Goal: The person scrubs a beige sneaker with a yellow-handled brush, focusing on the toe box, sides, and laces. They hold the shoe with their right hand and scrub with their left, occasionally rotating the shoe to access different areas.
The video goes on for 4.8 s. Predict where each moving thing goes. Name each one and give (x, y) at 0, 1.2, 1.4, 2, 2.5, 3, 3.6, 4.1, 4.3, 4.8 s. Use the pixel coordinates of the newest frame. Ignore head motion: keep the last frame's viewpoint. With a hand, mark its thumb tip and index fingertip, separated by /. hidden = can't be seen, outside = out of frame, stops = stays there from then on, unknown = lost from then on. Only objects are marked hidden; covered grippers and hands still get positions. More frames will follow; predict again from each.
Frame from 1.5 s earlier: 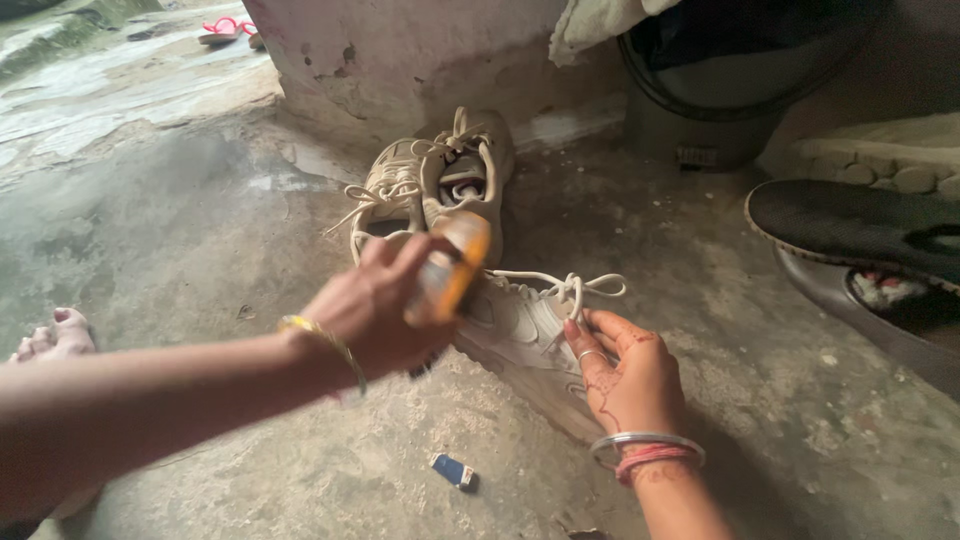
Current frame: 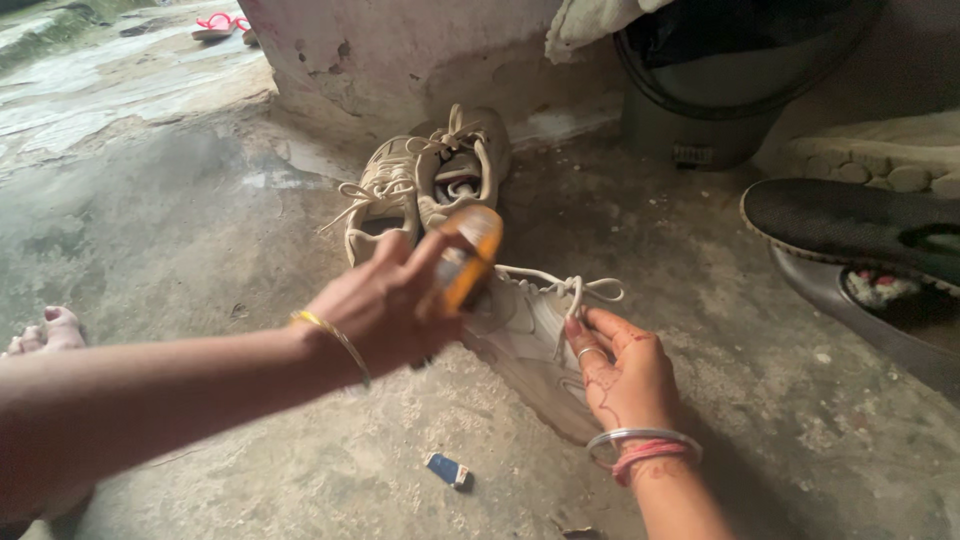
yellow-handled shoe brush: (454, 272) (461, 278) (451, 273) (421, 265) (433, 270) (451, 278) (440, 269) (455, 283) (423, 261) (434, 269)
left hand: (439, 341)/(463, 316) (451, 332)/(478, 269) (458, 336)/(461, 244) (423, 310)/(422, 243) (440, 318)/(446, 266) (455, 326)/(464, 245) (453, 309)/(450, 231) (447, 345)/(453, 340) (431, 312)/(424, 242) (452, 312)/(448, 234)
right hand: (569, 323)/(573, 313) (564, 327)/(566, 315) (560, 328)/(562, 313) (553, 335)/(553, 317) (554, 332)/(554, 315) (554, 336)/(551, 319) (552, 330)/(550, 312) (556, 332)/(556, 317) (550, 335)/(548, 317) (548, 336)/(551, 320)

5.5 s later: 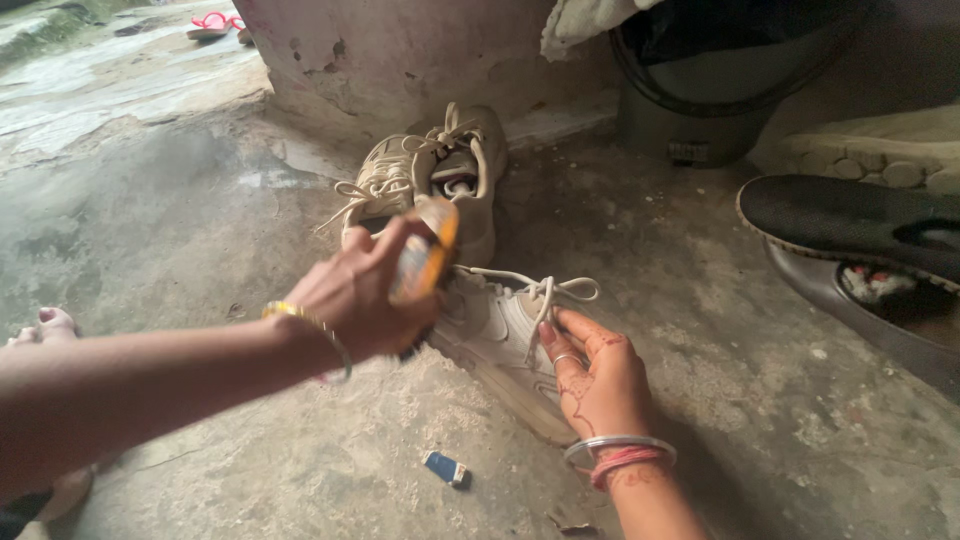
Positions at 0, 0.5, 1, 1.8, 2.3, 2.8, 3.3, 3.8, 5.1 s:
yellow-handled shoe brush: (422, 264) (426, 261) (401, 250) (465, 286) (397, 264) (422, 255) (442, 270) (477, 295) (444, 272)
left hand: (431, 316)/(454, 271) (438, 305)/(429, 238) (427, 288)/(408, 222) (463, 347)/(488, 274) (422, 292)/(402, 230) (442, 293)/(430, 220) (453, 321)/(450, 248) (480, 352)/(476, 276) (462, 320)/(457, 238)

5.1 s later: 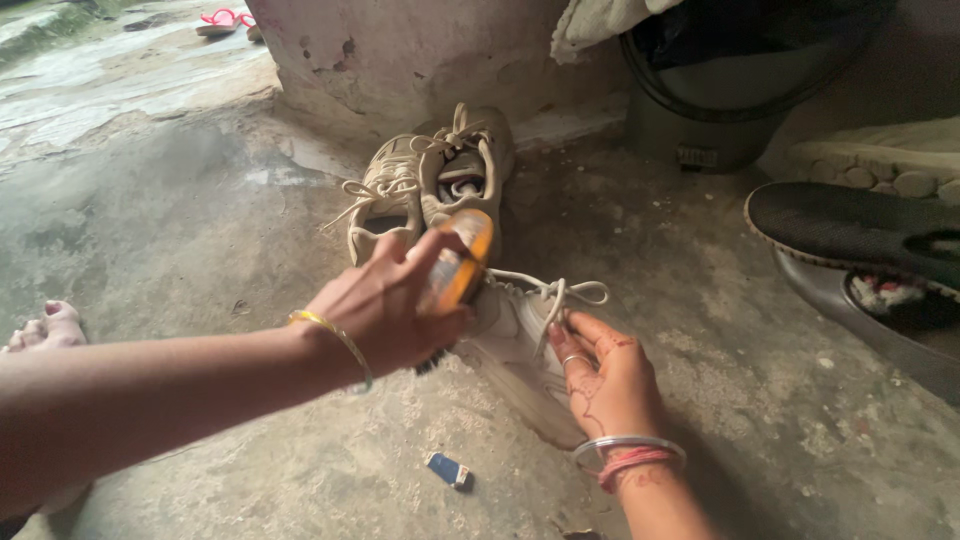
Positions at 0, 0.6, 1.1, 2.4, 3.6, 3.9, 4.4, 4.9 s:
yellow-handled shoe brush: (451, 274) (431, 262) (451, 274) (421, 258) (429, 257) (496, 305) (490, 316) (469, 295)
left hand: (469, 323)/(465, 241) (449, 304)/(442, 227) (449, 355)/(461, 337) (438, 297)/(427, 227) (445, 305)/(433, 235) (463, 375)/(496, 338) (496, 384)/(496, 284) (481, 362)/(494, 307)

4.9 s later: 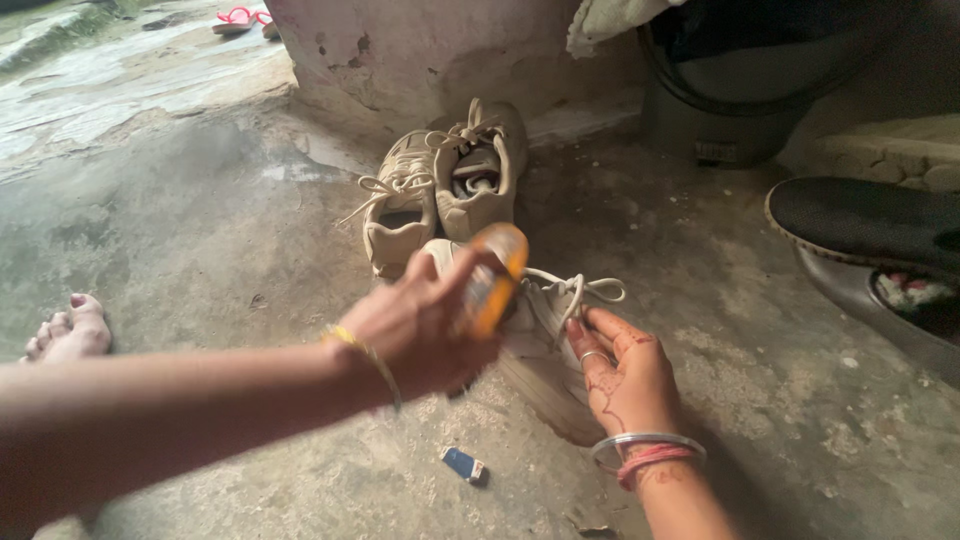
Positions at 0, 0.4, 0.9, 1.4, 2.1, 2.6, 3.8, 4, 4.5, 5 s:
yellow-handled shoe brush: (486, 291) (449, 257) (454, 256) (497, 295) (451, 262) (469, 269) (464, 269) (472, 277) (442, 255) (451, 262)
left hand: (497, 358)/(511, 304) (471, 299)/(459, 228) (463, 300)/(458, 230) (496, 355)/(494, 267) (471, 304)/(466, 225) (475, 318)/(478, 243) (475, 313)/(472, 231) (483, 330)/(479, 243) (457, 303)/(447, 221) (467, 304)/(463, 222)

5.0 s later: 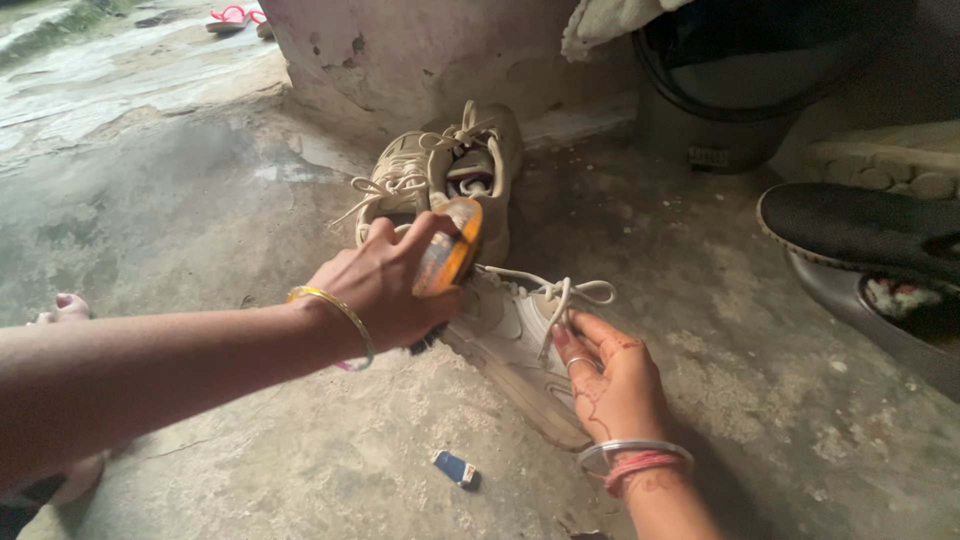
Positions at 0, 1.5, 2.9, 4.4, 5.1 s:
yellow-handled shoe brush: (446, 262) (495, 313) (436, 256) (467, 263) (436, 249)
left hand: (462, 305)/(457, 223) (492, 366)/(498, 281) (449, 299)/(441, 229) (465, 327)/(468, 305) (450, 295)/(419, 216)

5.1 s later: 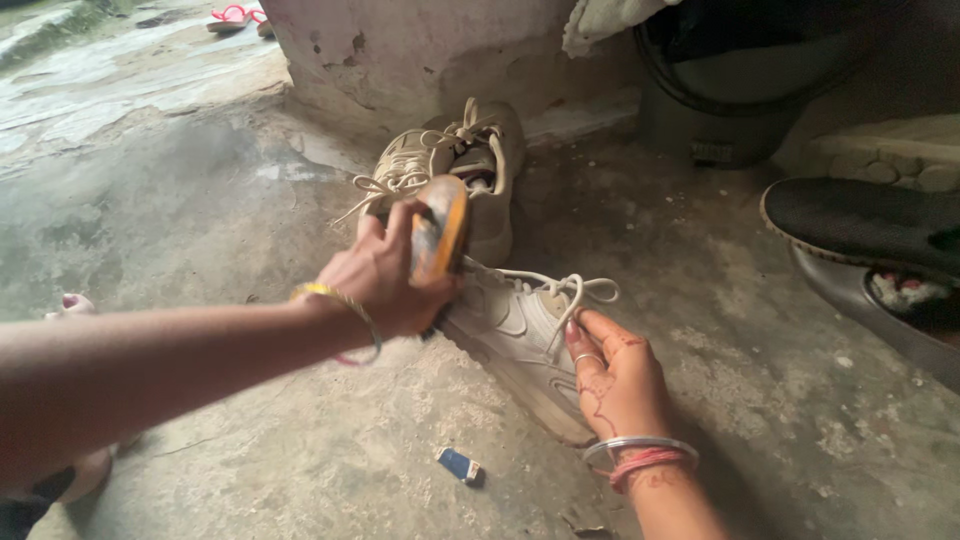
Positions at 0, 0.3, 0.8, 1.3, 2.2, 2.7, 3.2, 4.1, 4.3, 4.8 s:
yellow-handled shoe brush: (438, 245) (518, 296) (466, 268) (475, 231) (550, 282) (619, 262) (562, 273) (697, 249) (572, 269) (605, 251)
light beige and white sneaker: (534, 343) (549, 350) (572, 358) (582, 365) (672, 292) (696, 289) (686, 296) (690, 285) (683, 300) (683, 293)
left hand: (452, 292)/(421, 212) (511, 364)/(504, 253) (484, 294)/(445, 218) (500, 192)/(462, 217) (552, 256)/(525, 247) (625, 274)/(596, 244) (582, 293)/(544, 249) (731, 304)/(689, 237) (600, 293)/(559, 242) (635, 292)/(595, 234)
right hand: (567, 335)/(564, 317) (569, 328)/(564, 303) (596, 364)/(601, 336) (627, 360)/(597, 301) (720, 243)/(710, 266) (761, 281)/(743, 274) (728, 284)/(723, 298) (740, 270)/(725, 285) (731, 293)/(729, 305) (731, 280)/(727, 295)

